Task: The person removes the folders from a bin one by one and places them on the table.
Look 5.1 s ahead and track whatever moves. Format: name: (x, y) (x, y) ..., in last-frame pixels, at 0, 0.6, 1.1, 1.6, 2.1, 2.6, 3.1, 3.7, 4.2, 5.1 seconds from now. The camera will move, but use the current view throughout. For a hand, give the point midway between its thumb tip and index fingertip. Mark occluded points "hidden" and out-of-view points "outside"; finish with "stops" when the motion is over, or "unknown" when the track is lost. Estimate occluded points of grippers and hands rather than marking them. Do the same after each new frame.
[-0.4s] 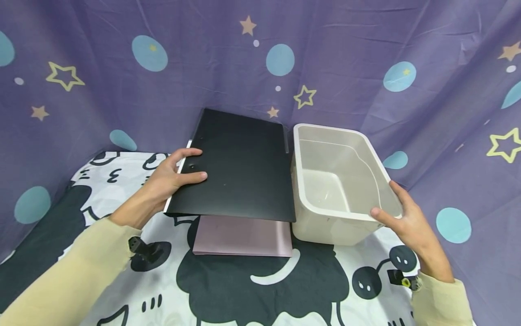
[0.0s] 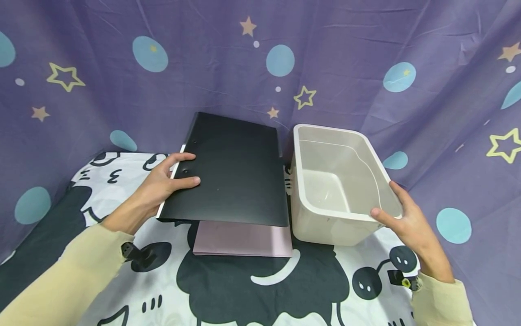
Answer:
black folder: (230, 169) (217, 174) (207, 175) (198, 178) (189, 182) (180, 183) (174, 186) (168, 189) (161, 189) (149, 192)
left hand: (191, 167) (179, 172) (169, 174) (160, 177) (150, 181) (142, 183) (136, 185) (132, 187) (124, 186) (114, 187)

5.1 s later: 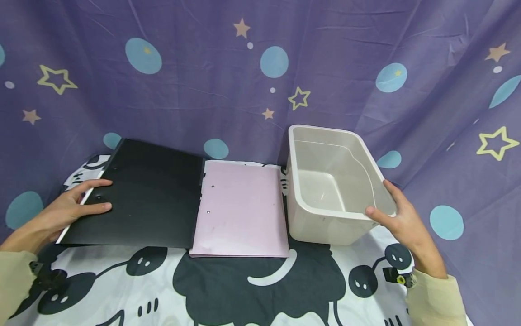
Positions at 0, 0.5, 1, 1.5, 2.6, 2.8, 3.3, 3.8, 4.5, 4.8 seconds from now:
black folder: (144, 195) (143, 196) (143, 196) (143, 198) (144, 202) stops
left hand: (108, 190) (108, 191) (108, 192) (109, 194) (110, 200) (110, 200) (110, 201) (108, 206) stops

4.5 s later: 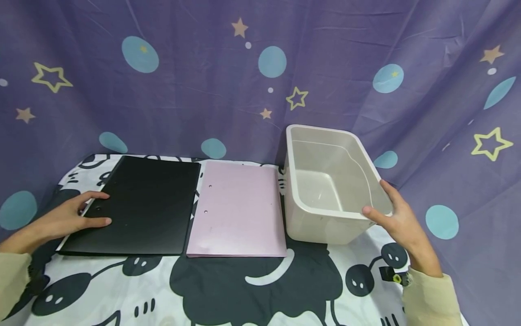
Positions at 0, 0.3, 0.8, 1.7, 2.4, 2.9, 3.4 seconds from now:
left hand: (104, 207) (104, 208) (102, 209) (101, 212) (97, 212) (100, 203) (118, 200)

